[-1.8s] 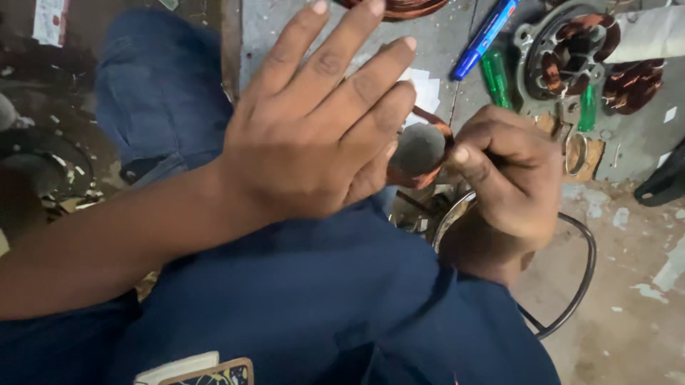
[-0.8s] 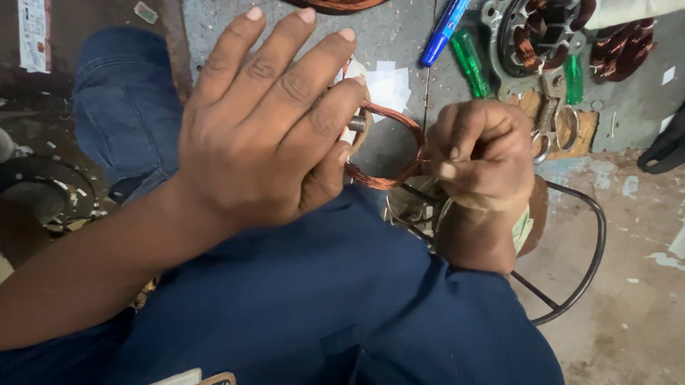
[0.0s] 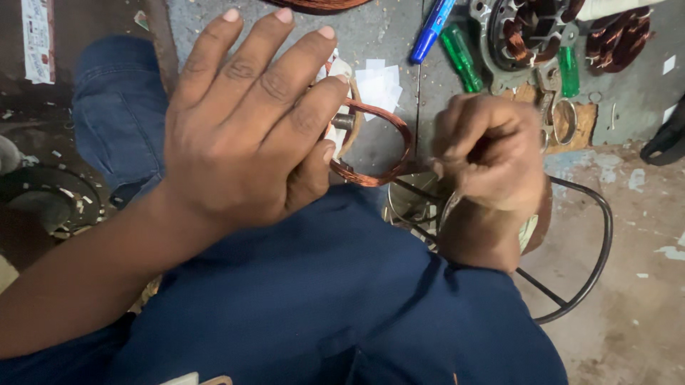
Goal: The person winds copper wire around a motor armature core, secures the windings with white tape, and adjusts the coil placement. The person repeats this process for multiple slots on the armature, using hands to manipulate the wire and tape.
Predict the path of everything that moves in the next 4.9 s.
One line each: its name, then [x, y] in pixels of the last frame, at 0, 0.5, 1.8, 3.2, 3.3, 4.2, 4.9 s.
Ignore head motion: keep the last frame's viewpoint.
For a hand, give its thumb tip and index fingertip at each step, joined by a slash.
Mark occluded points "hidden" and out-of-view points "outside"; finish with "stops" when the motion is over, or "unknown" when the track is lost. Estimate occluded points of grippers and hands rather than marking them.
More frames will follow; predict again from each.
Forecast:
steel motor armature with shaft: [337, 112] [340, 112] [293, 98] [316, 98] [326, 99] [301, 114] [325, 97]
copper wire coil: [371, 144] [387, 125] [314, 85] [320, 82] [341, 70] [321, 94] [329, 97]
left hand: [313, 129]/[327, 85] [319, 136]/[338, 84] [305, 161]/[306, 148] [260, 152]/[263, 123] [260, 150]/[266, 123] [287, 198]/[267, 136] [308, 189]/[290, 137]
right hand: [438, 176]/[450, 161] [461, 128]/[432, 127] [332, 62]/[338, 48] [327, 152]/[343, 93] [322, 126]/[344, 89] [336, 145]/[345, 103] [389, 140]/[409, 85]

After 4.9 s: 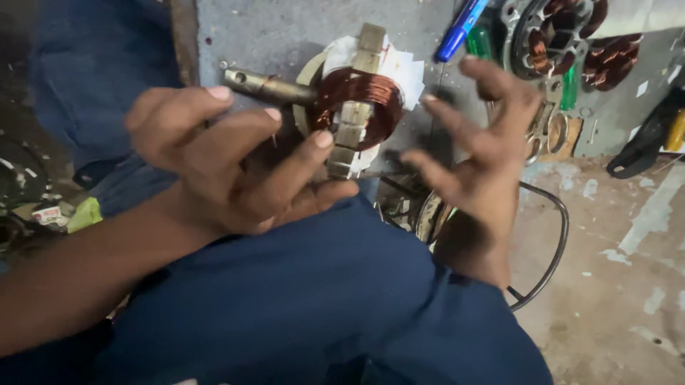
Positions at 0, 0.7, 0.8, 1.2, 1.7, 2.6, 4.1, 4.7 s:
steel motor armature with shaft: [355, 105] [340, 89] [340, 89] [340, 89] [351, 98] [342, 109] stops
copper wire coil: [360, 105] [339, 90] [339, 90] [339, 90] [357, 93] [348, 97] [355, 95] [348, 96]
small white insulation strip: hidden [427, 148] [418, 186] [378, 211] [371, 143] [379, 148] [378, 146] [356, 146]
left hand: [324, 198]/[318, 144] [372, 226]/[365, 157] [379, 228]/[390, 178] [346, 228]/[354, 196] [325, 193]/[316, 133] [323, 209]/[310, 154] [328, 208]/[317, 160] [331, 208]/[306, 150]
right hand: [402, 151]/[431, 98] [451, 158]/[456, 148] [425, 183]/[428, 174] [393, 211]/[387, 168] [383, 156]/[388, 123] [388, 144]/[387, 128] [386, 136]/[395, 131] [362, 169]/[384, 123]

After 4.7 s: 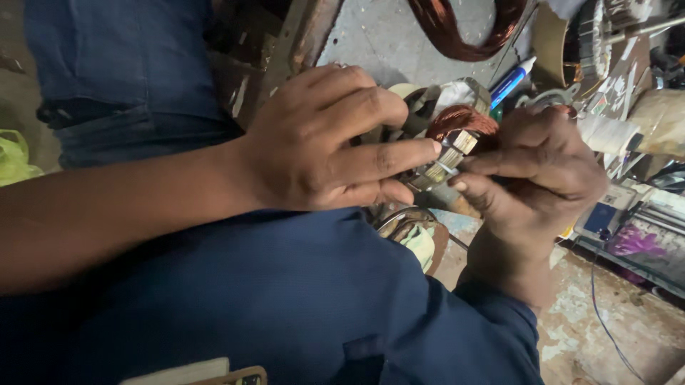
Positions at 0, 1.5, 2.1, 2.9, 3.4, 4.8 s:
steel motor armature with shaft: [452, 137] [462, 143] [447, 144] [443, 145] [466, 142] [462, 135]
copper wire coil: [462, 128] [479, 137] [489, 128] [435, 192] [433, 203] [426, 192]
small white insulation strip: [446, 168] [461, 173] hidden hidden hidden [469, 143]
left hand: [411, 210]/[439, 156] [431, 203]/[452, 161] [541, 124]/[560, 95] [395, 224]/[431, 204] [442, 173]/[475, 163] [442, 168]/[461, 154]
right hand: [446, 187]/[479, 160] [467, 175]/[520, 92] [399, 169]/[519, 92] [408, 210]/[441, 196] [437, 223]/[456, 200] [469, 161]/[477, 159]

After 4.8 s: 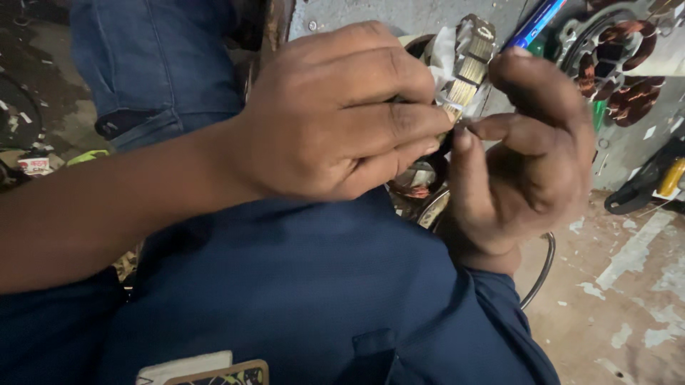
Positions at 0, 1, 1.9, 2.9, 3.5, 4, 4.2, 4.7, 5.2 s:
steel motor armature with shaft: [455, 94] [453, 97] [453, 94] [452, 94] [454, 106] [465, 107] [463, 102] [464, 101] [451, 96]
copper wire coil: [417, 171] [412, 181] [416, 177] [409, 175] [413, 183] [421, 180] [420, 178] [434, 172] [438, 161]
small white insulation strip: [453, 106] [451, 119] [452, 106] [452, 104] [454, 122] [462, 120] [459, 119] [463, 117] hidden
left hand: [418, 144]/[430, 124] [423, 142]/[425, 126] [409, 120]/[406, 112] [412, 123]/[408, 112] [425, 131]/[412, 117] [436, 123]/[416, 114] [432, 123]/[420, 109] [428, 211]/[439, 153] [410, 178]/[430, 160]
right hand: [463, 126]/[479, 119] [442, 167]/[485, 138] [449, 147]/[469, 135] [430, 161]/[461, 129] [460, 154]/[472, 153] [453, 166]/[479, 135] [454, 153]/[478, 129] [441, 204]/[467, 138] [404, 197]/[426, 183]

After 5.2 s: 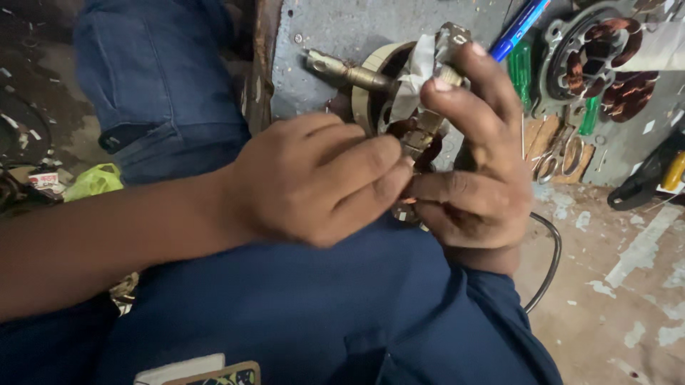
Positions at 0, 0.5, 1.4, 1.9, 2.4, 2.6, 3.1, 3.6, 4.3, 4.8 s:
steel motor armature with shaft: [428, 98] [426, 98] [431, 95] [434, 96] [436, 94] [438, 95] [461, 76] [451, 71] [446, 79] [446, 93]
copper wire coil: [417, 163] [413, 158] [417, 144] [430, 140] [424, 154] [428, 151] [446, 121] [446, 105] [442, 110] [432, 111]
small white insulation strip: hidden hidden hidden hidden [436, 110] [441, 116] [456, 96] [456, 77] stops
left hand: [388, 180]/[405, 162] [376, 199]/[389, 182] [385, 153]/[402, 132] [392, 136]/[401, 114] [379, 131]/[392, 113] [380, 144]/[396, 117] [404, 147]/[411, 104] [396, 121]/[412, 93] [391, 110]/[418, 85] [384, 134]/[365, 97]
right hand: [389, 199]/[409, 185] [385, 202]/[409, 172] [423, 128]/[459, 130] [423, 120]/[460, 124] [433, 135]/[466, 126] [432, 143]/[472, 126] [446, 142]/[481, 109] [465, 110]/[483, 90] [471, 113]/[479, 94] [438, 138]/[475, 106]

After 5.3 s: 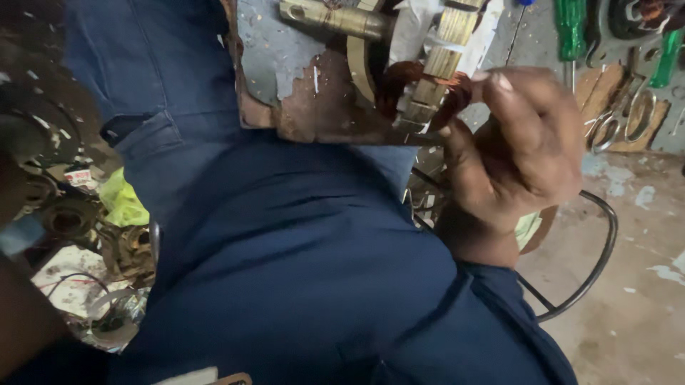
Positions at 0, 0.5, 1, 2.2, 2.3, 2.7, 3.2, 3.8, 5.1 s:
steel motor armature with shaft: [439, 56] [535, 57] [578, 48] [496, 1] [426, 34] [442, 53] [456, 70] [436, 68] [514, 56]
copper wire coil: [426, 92] [525, 99] hidden [479, 43] [404, 86] [414, 91] [426, 96] [435, 101] [493, 106]
small white insulation strip: [446, 45] hidden hidden outside [450, 49] [450, 55] [450, 61] [450, 66] hidden
left hand: [208, 117]/[202, 69] [458, 126]/[536, 106] [476, 108]/[532, 61] [425, 66]/[431, 36] [414, 77]/[426, 10] [557, 92]/outside [429, 109]/[497, 16] [419, 92]/[447, 43] [448, 117]/[480, 80]
right hand: [440, 119]/[497, 88] [467, 108]/[510, 111] [430, 135]/[469, 129] [493, 87]/[521, 50] [527, 80]/[556, 19] [602, 48]/outside [484, 128]/[504, 85] [460, 113]/[472, 88] [440, 152]/[464, 133]

